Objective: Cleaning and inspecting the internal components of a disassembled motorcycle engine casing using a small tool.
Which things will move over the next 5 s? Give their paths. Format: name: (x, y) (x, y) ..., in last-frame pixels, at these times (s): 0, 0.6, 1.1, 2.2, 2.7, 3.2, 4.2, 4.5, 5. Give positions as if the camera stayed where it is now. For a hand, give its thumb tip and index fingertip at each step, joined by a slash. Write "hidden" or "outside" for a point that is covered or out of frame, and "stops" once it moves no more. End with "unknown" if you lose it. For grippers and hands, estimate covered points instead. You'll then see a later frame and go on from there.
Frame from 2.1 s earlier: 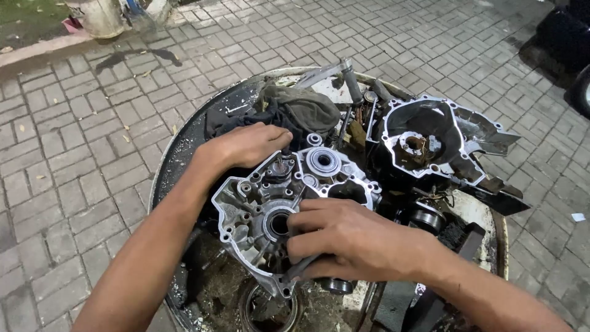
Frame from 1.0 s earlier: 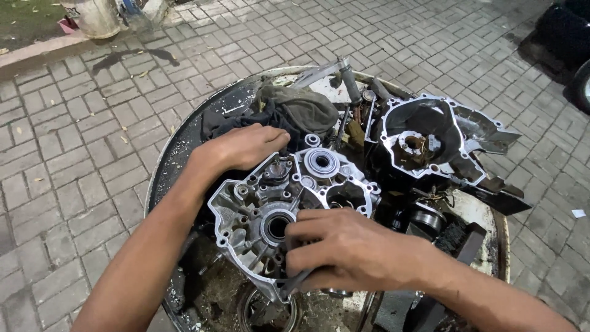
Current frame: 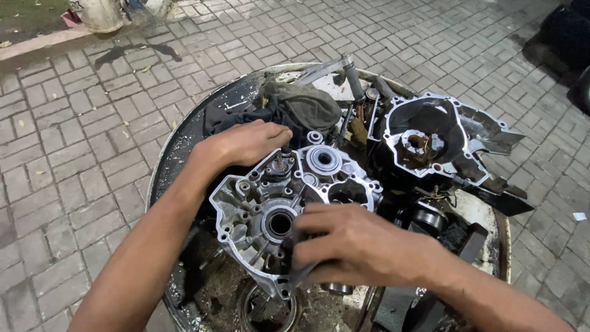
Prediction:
dark gray sanding stone: (301, 273) (298, 278) (298, 285) (304, 266) stops
left hand: (292, 133)/(287, 133) (292, 132)/(277, 151) (292, 133)/(282, 146) (293, 133)/(272, 153) (293, 132)/(276, 151) (292, 134)/(286, 135) (292, 132)/(275, 152) (292, 131)/(274, 151) (291, 133)/(288, 131)
right hand: (299, 295)/(299, 279) (292, 301)/(298, 283) (290, 309)/(298, 287) (293, 289)/(299, 273) (289, 294)/(295, 271) (291, 295)/(299, 272) (288, 296)/(301, 271) (286, 292)/(304, 269) (287, 291)/(303, 272)

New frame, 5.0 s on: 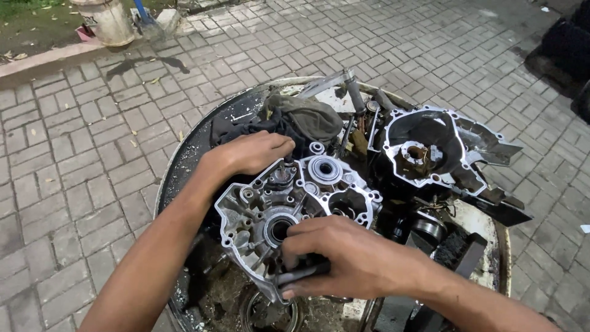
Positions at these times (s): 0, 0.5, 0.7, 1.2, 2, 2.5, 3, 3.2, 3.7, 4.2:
dark gray sanding stone: (301, 273) (304, 273) (300, 275) (301, 272) (305, 275) (311, 245) (307, 273) (308, 276) (306, 280) (306, 282)
left hand: (294, 144)/(291, 142) (296, 143)/(276, 161) (295, 144)/(283, 159) (296, 144)/(279, 162) (296, 143)/(281, 161) (295, 144)/(289, 151) (296, 146)/(291, 147) (295, 145)/(281, 163) stops
right hand: (289, 296)/(304, 278) (294, 297)/(311, 282) (283, 298)/(305, 282) (281, 297)/(308, 282) (291, 302)/(311, 285) (296, 261)/(317, 269) (291, 293)/(301, 280) (296, 290)/(299, 284) (303, 294)/(300, 286) (300, 295)/(305, 291)

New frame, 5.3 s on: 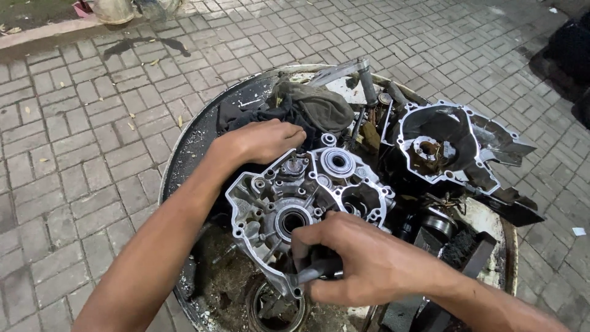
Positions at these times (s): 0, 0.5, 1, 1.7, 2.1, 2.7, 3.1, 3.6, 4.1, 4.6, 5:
left hand: (307, 134)/(298, 143) (306, 134)/(287, 152) (307, 134)/(287, 152) (305, 133)/(284, 150) (306, 133)/(284, 151) (307, 133)/(286, 151) (307, 134)/(291, 151) (307, 134)/(298, 143) (307, 134)/(295, 147) (308, 134)/(288, 152) (307, 135)/(300, 131)
right hand: (308, 286)/(308, 284) (309, 279)/(312, 282) (324, 283)/(307, 274) (300, 286)/(306, 281) (305, 289)/(306, 280) (309, 290)/(308, 283) (308, 286)/(309, 282) (314, 295)/(309, 288) (303, 283)/(303, 277) (310, 290)/(306, 283) (316, 294)/(304, 284)

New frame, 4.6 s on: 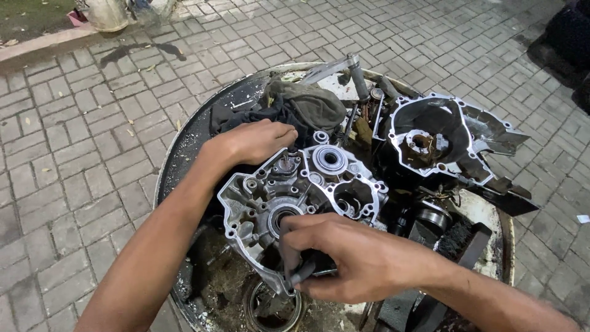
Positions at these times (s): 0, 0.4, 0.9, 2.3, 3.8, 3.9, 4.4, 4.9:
dark gray sanding stone: (306, 268) (307, 270) (306, 263) (308, 270) (325, 256) (324, 255) (348, 263) (355, 267)
left hand: (298, 133)/(280, 151) (297, 134)/(292, 130) (298, 133)/(294, 132) (298, 134)/(290, 142) (297, 132)/(280, 150) (296, 132)/(276, 149) (297, 134)/(280, 152) (297, 133)/(294, 134)
right hand: (301, 287)/(297, 281) (307, 291)/(295, 281) (299, 281)/(295, 271) (307, 293)/(296, 285) (326, 267)/(324, 261) (327, 262)/(325, 258) (328, 280)/(345, 265) (354, 261)/(343, 280)

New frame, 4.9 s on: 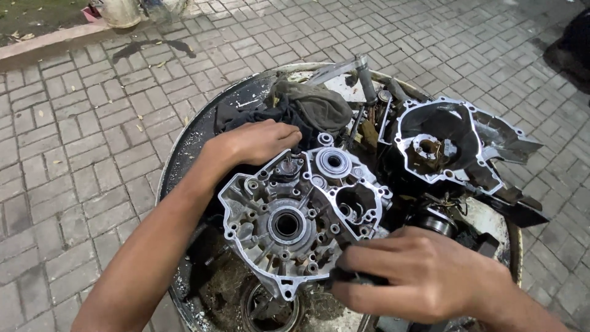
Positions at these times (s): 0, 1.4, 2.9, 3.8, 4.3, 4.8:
dark gray sanding stone: (355, 276) (327, 270) (321, 261) (324, 259) (319, 268) (326, 269)
left hand: (302, 135)/(299, 135) (300, 136)/(296, 140) (301, 135)/(283, 154) (301, 134)/(279, 149) (300, 136)/(279, 150) (302, 135)/(284, 152)
right hand: (354, 269)/(342, 288) (319, 291)/(312, 285) (318, 287)/(307, 290) (314, 287)/(297, 278) (307, 297)/(311, 290) (330, 287)/(335, 279)

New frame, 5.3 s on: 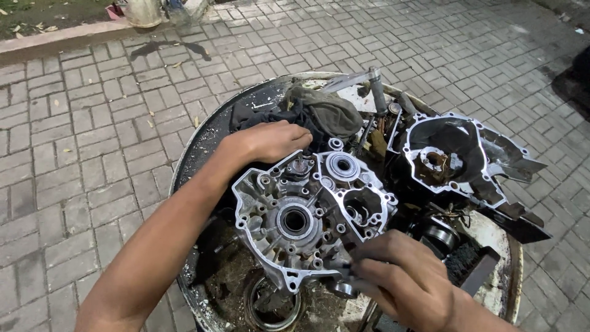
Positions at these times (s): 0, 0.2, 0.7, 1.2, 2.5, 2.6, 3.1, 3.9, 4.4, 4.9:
dark gray sanding stone: (347, 267) (349, 266) (354, 279) (358, 271) (325, 257) (325, 259) (325, 258) (327, 251) (325, 246) (327, 243)
left hand: (313, 137)/(295, 153) (312, 137)/(290, 150) (313, 138)/(292, 153) (311, 136)/(305, 141) (312, 137)/(290, 152) (311, 136)/(290, 152) (313, 137)/(291, 152) (315, 140)/(294, 154) (318, 136)/(315, 140) (316, 131)/(312, 146)
right hand: (350, 280)/(356, 267) (367, 265)/(372, 269) (348, 295)/(364, 288) (361, 282)/(336, 280) (315, 279)/(307, 276) (314, 284)/(303, 277) (318, 278)/(306, 273) (318, 273)/(303, 268) (319, 267)/(303, 262) (316, 267)/(304, 256)

